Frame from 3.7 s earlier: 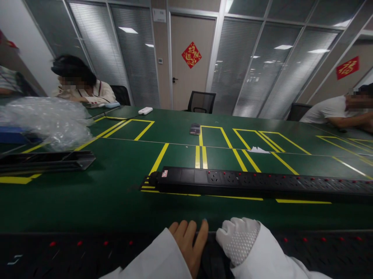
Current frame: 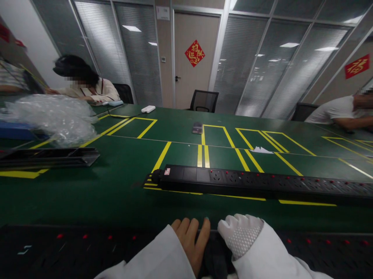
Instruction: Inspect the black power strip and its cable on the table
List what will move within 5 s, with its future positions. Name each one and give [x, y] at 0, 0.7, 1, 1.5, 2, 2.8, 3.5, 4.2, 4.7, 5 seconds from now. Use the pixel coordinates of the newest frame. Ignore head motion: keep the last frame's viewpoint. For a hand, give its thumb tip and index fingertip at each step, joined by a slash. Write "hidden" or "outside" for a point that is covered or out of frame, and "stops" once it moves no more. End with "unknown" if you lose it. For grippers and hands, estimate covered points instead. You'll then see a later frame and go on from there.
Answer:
right hand: [227, 230]/[226, 231] [231, 222]/[229, 231] [232, 228]/[229, 238] [229, 227]/[228, 237] [226, 229]/[227, 238] [230, 226]/[227, 238] [226, 230]/[227, 239] [235, 222]/[230, 235] [230, 219]/[231, 231] [234, 220]/[229, 231]

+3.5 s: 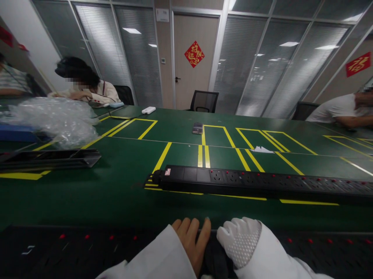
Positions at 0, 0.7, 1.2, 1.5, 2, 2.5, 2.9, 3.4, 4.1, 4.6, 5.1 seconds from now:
right hand: [227, 231]/[228, 240] [235, 223]/[231, 236] [231, 220]/[232, 232] [235, 221]/[230, 232] [232, 223]/[229, 233] [232, 222]/[229, 233] [231, 227]/[229, 239] [230, 227]/[228, 243] [228, 226]/[225, 238] [228, 227]/[225, 239] [226, 230]/[225, 241]

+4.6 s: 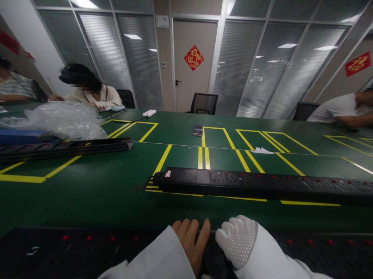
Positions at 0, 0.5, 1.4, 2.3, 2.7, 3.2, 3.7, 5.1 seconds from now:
black plug with cable: [216, 258] [216, 258] [220, 268] [264, 263] [297, 259] [286, 265] [254, 262] [242, 265]
left hand: [198, 230]/[207, 221] [195, 230]/[207, 221] [201, 229]/[205, 216] outside/[206, 221] outside/[206, 221] outside/[206, 221] outside/[206, 221] [227, 269]/[218, 226]
right hand: [227, 229]/[225, 241] [225, 232]/[225, 243] [208, 249]/[209, 240] unknown

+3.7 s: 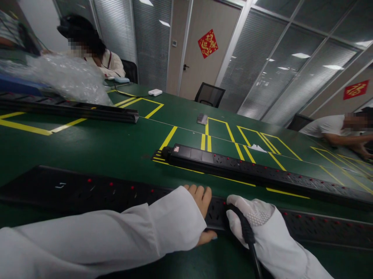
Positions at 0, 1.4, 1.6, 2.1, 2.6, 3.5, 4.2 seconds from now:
long black power strip with red lights and L1 label: [219, 214] [213, 217] [213, 216] [191, 217] [195, 216] [191, 217] [190, 217]
black plug with cable: [242, 222] [231, 224] [231, 224] [231, 224] [231, 224] [210, 228] [208, 229]
left hand: [216, 232]/[208, 191] [219, 226]/[216, 197] [221, 217]/[214, 198] [197, 203]/[199, 198] [199, 201]/[202, 197] [193, 198]/[197, 199] [195, 199]/[196, 200]

